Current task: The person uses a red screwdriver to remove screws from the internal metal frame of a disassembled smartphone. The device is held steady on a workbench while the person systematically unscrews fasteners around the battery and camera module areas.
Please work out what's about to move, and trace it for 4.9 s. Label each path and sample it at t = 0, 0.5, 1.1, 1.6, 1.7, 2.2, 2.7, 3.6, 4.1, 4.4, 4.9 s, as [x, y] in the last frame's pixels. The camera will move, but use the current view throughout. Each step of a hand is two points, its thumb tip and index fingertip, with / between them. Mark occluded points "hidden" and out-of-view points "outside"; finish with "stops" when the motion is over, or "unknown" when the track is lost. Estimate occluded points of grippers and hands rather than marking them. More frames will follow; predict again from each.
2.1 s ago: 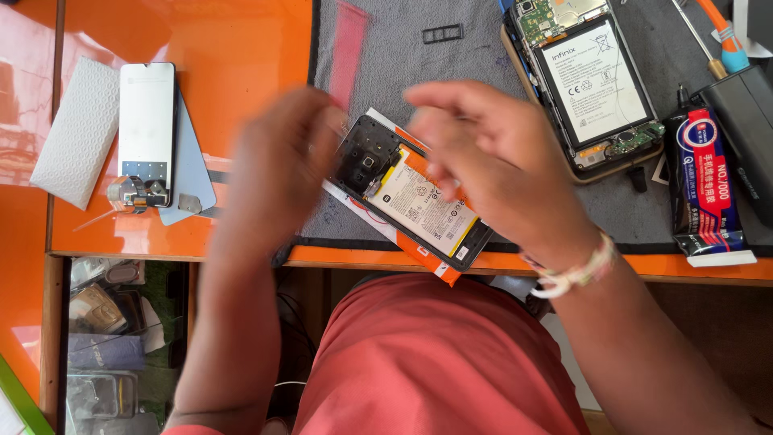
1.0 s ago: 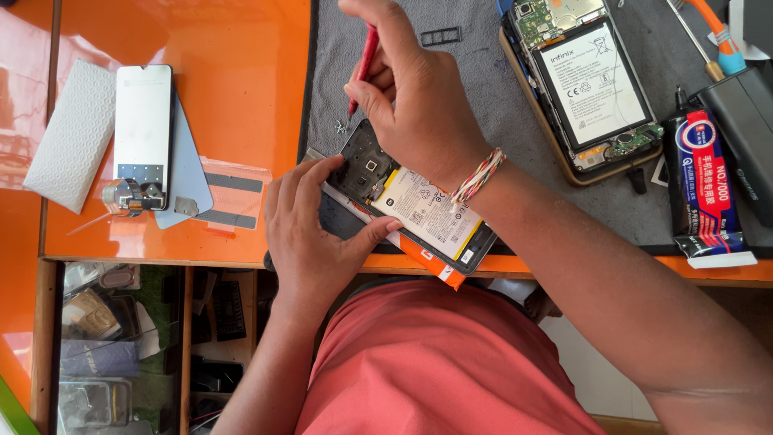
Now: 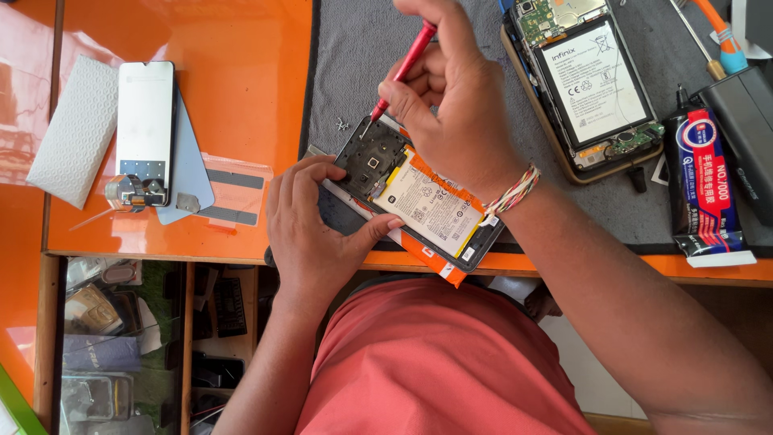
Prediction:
red screwdriver: [403, 70] [408, 66] [414, 64] [418, 57] [412, 62] [404, 67] hidden hidden hidden hidden [327, 46]
left hand: [404, 222]/[334, 176] [404, 222]/[340, 173] [382, 173]/[352, 125] [382, 170]/[352, 121] [373, 166]/[352, 121] [373, 165]/[350, 122] [410, 229]/[325, 162] [410, 230]/[328, 169] [409, 231]/[327, 169] [410, 230]/[330, 170] [413, 227]/[326, 161]
right hand: [386, 85]/[405, 13] [389, 70]/[415, 15] [395, 66]/[421, 13] [404, 65]/[440, 2] [395, 64]/[427, 4] [386, 73]/[410, 13] [335, 85]/[343, 66] [319, 81]/[324, 16] [318, 82]/[315, 7] [308, 98]/[301, 30] [319, 57]/[317, 39]

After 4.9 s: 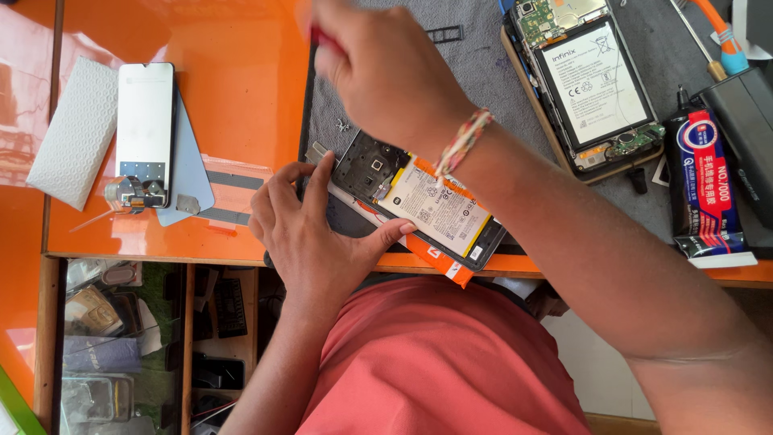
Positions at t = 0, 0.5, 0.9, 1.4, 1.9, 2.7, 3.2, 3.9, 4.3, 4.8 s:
red screwdriver: [329, 43] [318, 104] [377, 112] [399, 159] [402, 178] [352, 108] [341, 104] [412, 147] [413, 162] [423, 143]
right hand: [320, 55]/[319, 37] [338, 101]/[340, 95] [364, 119]/[383, 121] [388, 171]/[399, 164] [396, 177]/[389, 171] [340, 109]/[345, 109] [339, 116]/[350, 107] [400, 152]/[404, 148] [409, 167]/[404, 155] [408, 145]/[409, 120]

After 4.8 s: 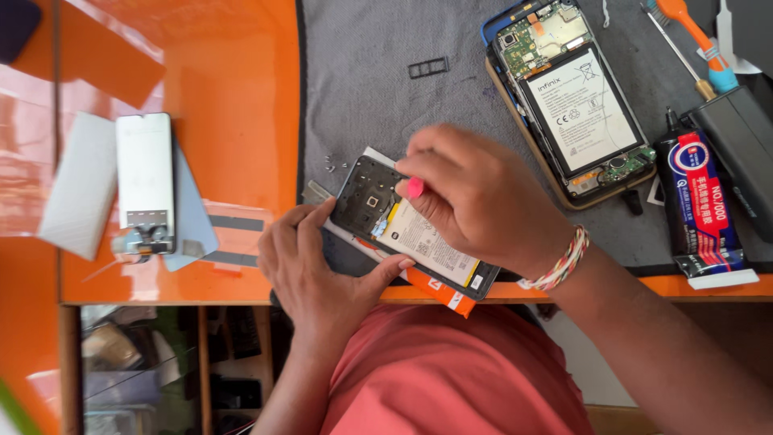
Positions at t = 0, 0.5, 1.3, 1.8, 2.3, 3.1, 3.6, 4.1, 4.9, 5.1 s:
red screwdriver: [414, 188] [437, 140] hidden hidden hidden hidden hidden [405, 146] [398, 177] hidden
left hand: [410, 261]/[326, 204] [408, 263]/[323, 208] [408, 264]/[325, 211] [410, 267]/[325, 213] [409, 268]/[325, 211] [403, 261]/[317, 209] [401, 259]/[319, 207] [406, 257]/[317, 204] [410, 255]/[323, 202] [395, 243]/[323, 204]
right hand: [399, 192]/[399, 166] [411, 163]/[449, 86] [379, 199]/[345, 170] [349, 191]/[346, 160] [351, 182]/[332, 129] [336, 185]/[326, 141] [362, 190]/[358, 167] [371, 166]/[391, 119] [375, 190]/[382, 153] [365, 233]/[351, 208]

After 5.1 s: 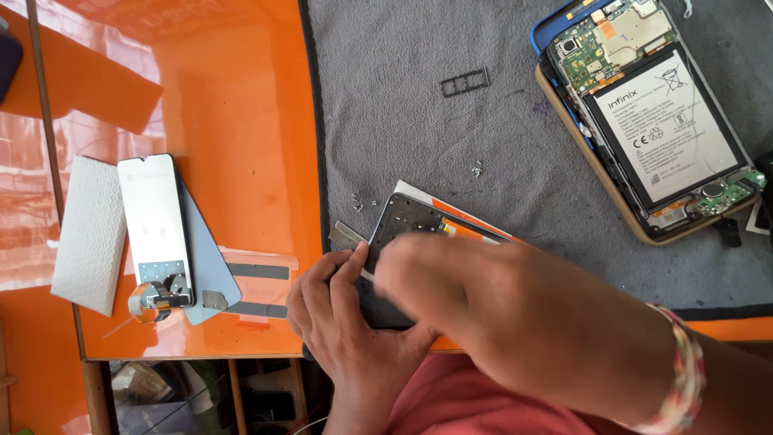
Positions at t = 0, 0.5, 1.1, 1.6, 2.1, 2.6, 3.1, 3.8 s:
red screwdriver: hidden hidden hidden hidden [333, 192] [355, 222] [418, 293] [430, 287]
left hand: [444, 292]/[361, 253] [449, 291]/[358, 251] [454, 294]/[356, 252] [441, 286]/[354, 249] [462, 301]/[355, 243] [458, 293]/[352, 245] [432, 307]/[399, 297] [440, 311]/[403, 292]
right hand: [418, 313]/[402, 288] [397, 301]/[380, 272] [398, 266]/[398, 247] [371, 263]/[324, 192] [352, 191]/[357, 187] [372, 223]/[383, 217] [433, 291]/[438, 288] [432, 291]/[428, 277]

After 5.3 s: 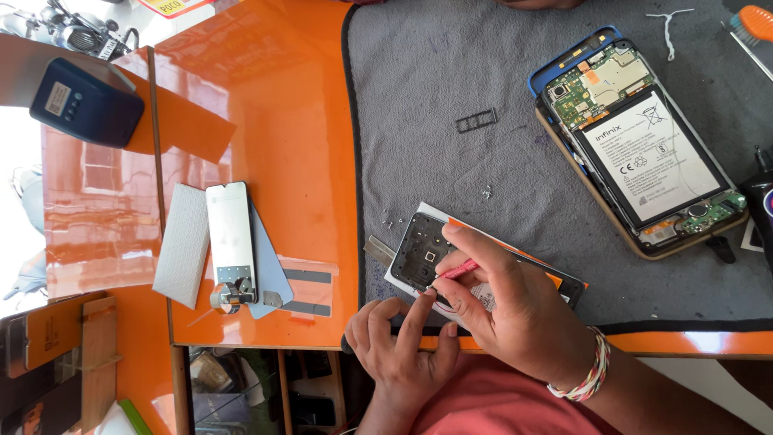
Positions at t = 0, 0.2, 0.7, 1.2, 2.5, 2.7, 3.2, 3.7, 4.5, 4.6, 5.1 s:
red screwdriver: [457, 272] [450, 282] hidden hidden hidden hidden hidden hidden [366, 218] [373, 214] [397, 271]
small grey metal plate: [379, 250] [379, 250] [379, 250] [379, 250] [379, 250] [381, 252] [386, 258] [355, 250] [311, 240] stops
left hand: [452, 319]/[427, 293] [452, 319]/[423, 296] [442, 314]/[403, 281] [436, 296]/[395, 264] [396, 292]/[391, 256] [383, 283]/[391, 245] [382, 270]/[402, 226] [337, 257]/[345, 234] [413, 288]/[384, 264] [415, 286]/[386, 263] [419, 288]/[390, 265]
right hand: [442, 288]/[456, 226] [438, 299]/[443, 249] [437, 299]/[447, 263] [409, 306]/[396, 280] [400, 328]/[382, 303] [406, 309]/[394, 280] [404, 314]/[390, 284] [406, 281]/[378, 230] [385, 222]/[394, 221] [390, 216]/[396, 219] [418, 267]/[425, 263]

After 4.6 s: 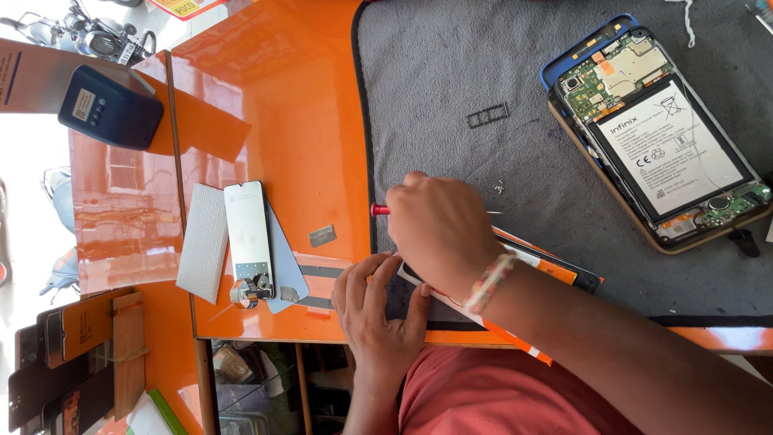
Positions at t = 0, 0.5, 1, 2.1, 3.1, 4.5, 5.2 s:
red screwdriver: [383, 210] [407, 268] [420, 249] [405, 262] [418, 246] [431, 226] [470, 228]
right hand: [400, 213]/[407, 215] [428, 264]/[435, 260] [430, 251]/[439, 246] [425, 261]/[429, 253] [423, 246]/[431, 245] [419, 250]/[420, 184] [453, 249]/[468, 182]

